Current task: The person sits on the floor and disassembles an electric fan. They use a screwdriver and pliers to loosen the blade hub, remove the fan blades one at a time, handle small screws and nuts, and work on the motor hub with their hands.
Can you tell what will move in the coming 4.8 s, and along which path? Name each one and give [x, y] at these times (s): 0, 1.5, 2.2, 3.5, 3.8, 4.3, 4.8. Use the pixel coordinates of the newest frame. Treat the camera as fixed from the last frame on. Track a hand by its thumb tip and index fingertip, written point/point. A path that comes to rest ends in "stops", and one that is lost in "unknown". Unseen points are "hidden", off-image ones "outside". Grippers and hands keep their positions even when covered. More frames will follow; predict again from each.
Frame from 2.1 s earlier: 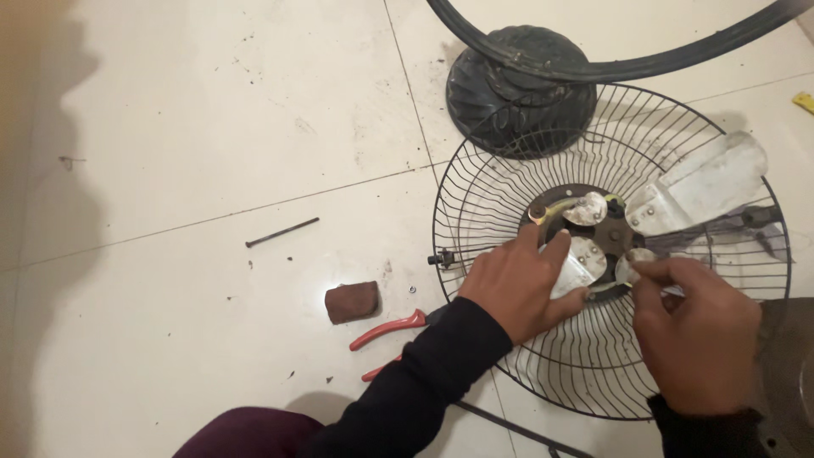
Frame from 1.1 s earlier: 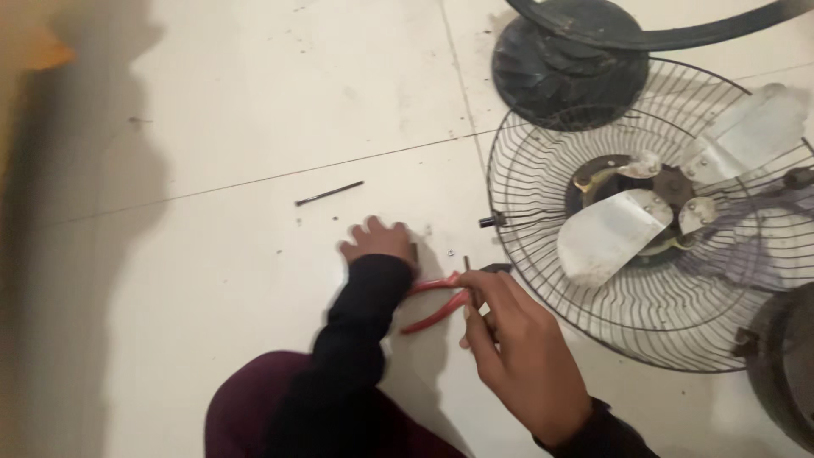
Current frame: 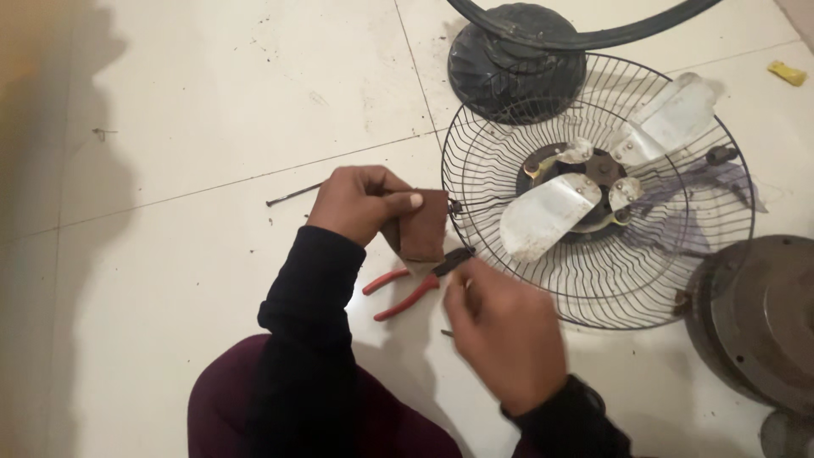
brown sandpaper piece: [421, 225] [693, 206] [658, 197] [637, 222] [641, 213] [617, 220] [615, 220]
fan hub with metal blades: [603, 169] [578, 173] [603, 190] [614, 188] stops
long dark bolt: [449, 333] hidden [530, 309] stops
left hand: [417, 200]/[411, 201] [552, 235]/[533, 225] [576, 215]/[581, 166] [612, 235]/[585, 164] [612, 243]/[582, 166] [606, 240]/[587, 162] [606, 242]/[587, 163]
right hand: [447, 284]/[460, 284] [711, 183]/[701, 177] [653, 192]/[656, 175] [638, 255]/[629, 205] [653, 239]/[648, 203] [633, 241]/[625, 215] [634, 241]/[621, 212]

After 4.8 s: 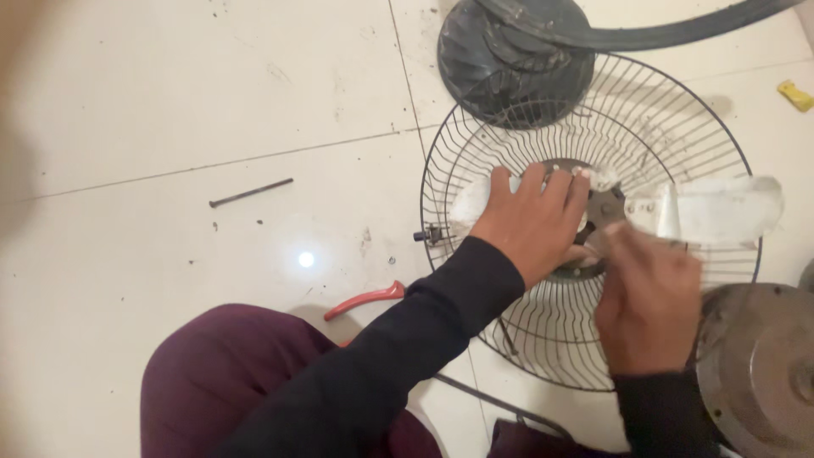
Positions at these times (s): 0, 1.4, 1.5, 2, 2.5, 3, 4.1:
brown sandpaper piece: [603, 240] [619, 243] [611, 247] [677, 259] [625, 249] [603, 249] [634, 246]
right hand: [616, 260]/[608, 229] [633, 265]/[629, 229] [630, 259]/[624, 230] [690, 263]/[689, 241] [639, 264]/[632, 228] [591, 263]/[605, 229] [605, 255]/[612, 236]

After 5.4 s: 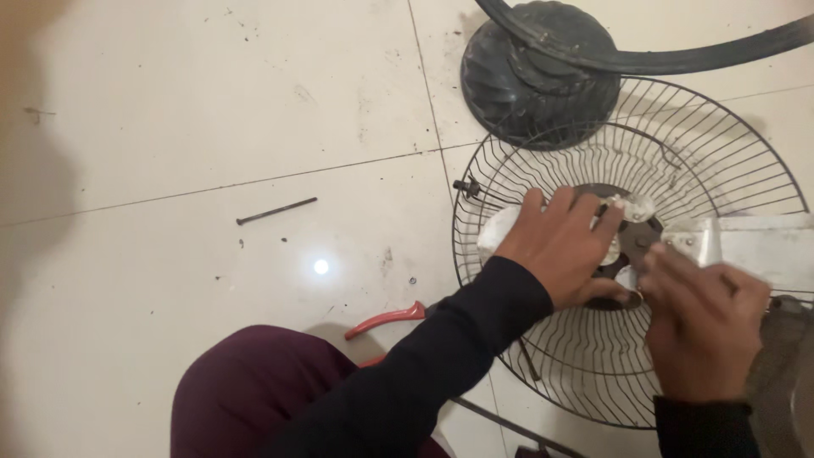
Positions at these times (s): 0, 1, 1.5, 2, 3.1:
brown sandpaper piece: [672, 265] [619, 262] [630, 238] [638, 241] [676, 265]
fan hub with metal blades: [640, 240] [612, 227] [598, 223] [607, 228] [608, 235]
round wire fan grille: [635, 252] [613, 241] [598, 240] [601, 247] [606, 253]
left hand: [615, 292]/[610, 207] [589, 275]/[590, 194] [579, 272]/[576, 191] [587, 274]/[583, 194] [595, 278]/[581, 202]
right hand: [653, 280]/[651, 268] [616, 268]/[615, 253] [609, 264]/[606, 247] [615, 267]/[615, 249] [685, 274]/[680, 256]

